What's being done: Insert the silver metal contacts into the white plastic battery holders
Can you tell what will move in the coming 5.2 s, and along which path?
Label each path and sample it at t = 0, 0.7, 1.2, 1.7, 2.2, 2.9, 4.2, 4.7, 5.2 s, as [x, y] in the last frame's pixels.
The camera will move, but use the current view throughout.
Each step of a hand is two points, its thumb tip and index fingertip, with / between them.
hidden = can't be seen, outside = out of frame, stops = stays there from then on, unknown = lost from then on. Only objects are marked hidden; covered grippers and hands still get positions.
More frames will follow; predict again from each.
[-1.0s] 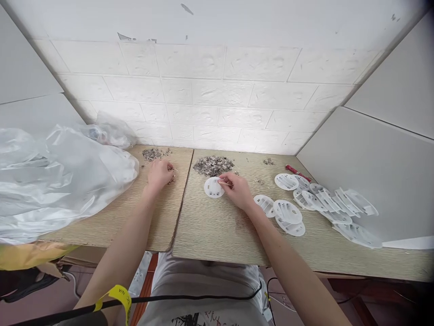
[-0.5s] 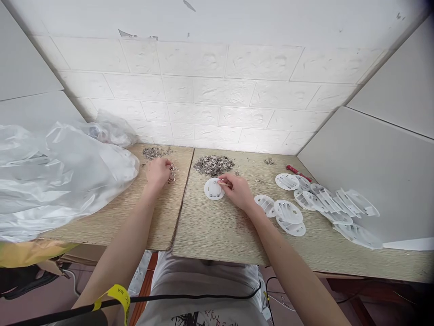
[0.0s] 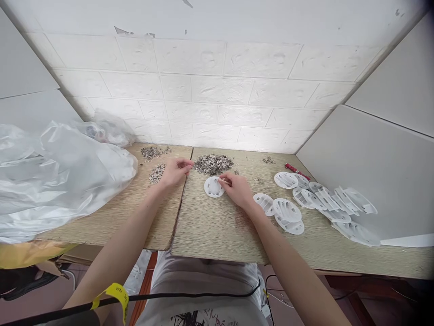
round white plastic battery holder: [214, 187] [214, 187] [214, 187] [214, 187] [212, 188] [217, 178] stops
small silver metal contact: [193, 165] [215, 175] [216, 175] [216, 176] [222, 177] stops
left hand: [194, 167]/[194, 165] [212, 176]/[217, 175] [215, 177]/[220, 171] [216, 177]/[218, 176] [216, 203]/[218, 171] [221, 183]/[222, 173] [223, 183]/[222, 173] [223, 183]/[221, 172] [223, 184]/[225, 174]
right hand: [220, 181]/[217, 180] [213, 179]/[213, 182] [215, 177]/[215, 178] [216, 175]/[217, 181] [221, 178]/[222, 183] [225, 172]/[225, 177] [224, 173]/[224, 178] stops

